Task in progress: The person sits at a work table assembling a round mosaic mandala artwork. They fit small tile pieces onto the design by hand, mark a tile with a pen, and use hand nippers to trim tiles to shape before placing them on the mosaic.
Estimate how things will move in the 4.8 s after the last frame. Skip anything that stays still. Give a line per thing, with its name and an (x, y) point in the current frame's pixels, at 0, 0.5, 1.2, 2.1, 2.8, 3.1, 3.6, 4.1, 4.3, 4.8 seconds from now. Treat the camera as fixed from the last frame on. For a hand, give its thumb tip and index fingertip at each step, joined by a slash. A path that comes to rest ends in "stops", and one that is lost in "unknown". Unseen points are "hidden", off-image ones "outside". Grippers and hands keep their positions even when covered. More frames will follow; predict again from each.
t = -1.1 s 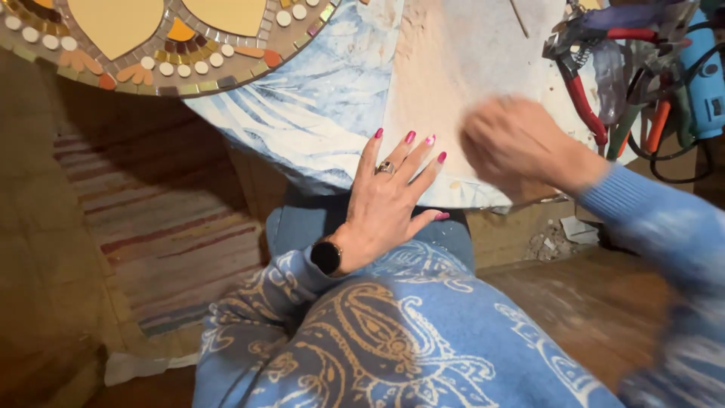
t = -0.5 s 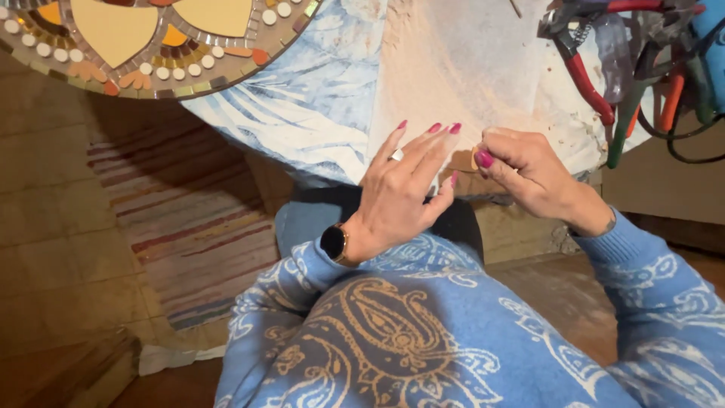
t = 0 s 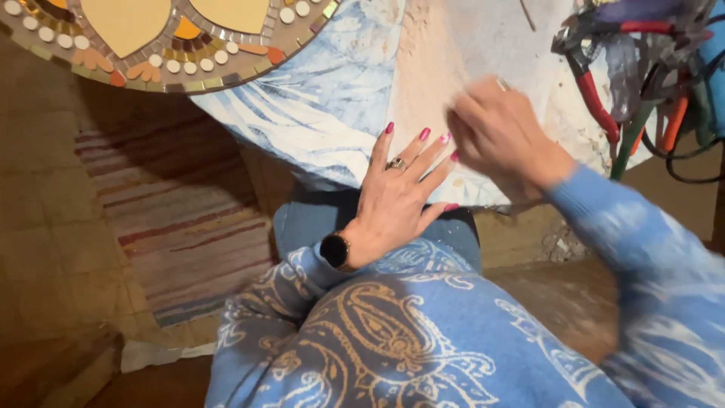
small tan-orange mosaic tile: hidden hidden (438, 167) (444, 171) (428, 135) (421, 120) (411, 97) (446, 152) (462, 176) (456, 181)
left hand: (444, 207)/(451, 158) (451, 209)/(449, 157) (423, 186)/(442, 152) (431, 186)/(424, 182) (434, 216)/(427, 159) (435, 216)/(429, 163) (436, 218)/(431, 162) (441, 196)/(437, 153) (437, 195)/(446, 155) (442, 199)/(455, 168)
right hand: (458, 112)/(463, 115) (533, 175)/(534, 159) (442, 168)/(446, 175) (455, 170)/(455, 180) (511, 136)/(506, 131) (432, 122)/(426, 116) (424, 113)/(427, 110) (484, 161)/(485, 170) (471, 168)/(469, 184) (463, 176)/(458, 187)

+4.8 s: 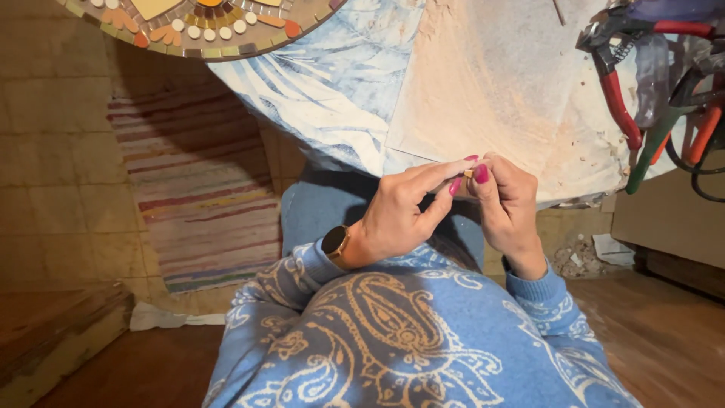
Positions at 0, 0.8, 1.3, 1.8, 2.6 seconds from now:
small tan-orange mosaic tile: (469, 173) hidden hidden (491, 172) (461, 187)
left hand: (452, 189)/(471, 158) (458, 188)/(465, 160) (449, 209)/(466, 167) (472, 201)/(483, 140) (455, 172)/(479, 161)
right hand: (477, 169)/(471, 181) (520, 149)/(521, 155) (497, 32)/(504, 35) (500, 169)/(497, 176) (470, 183)/(464, 184)

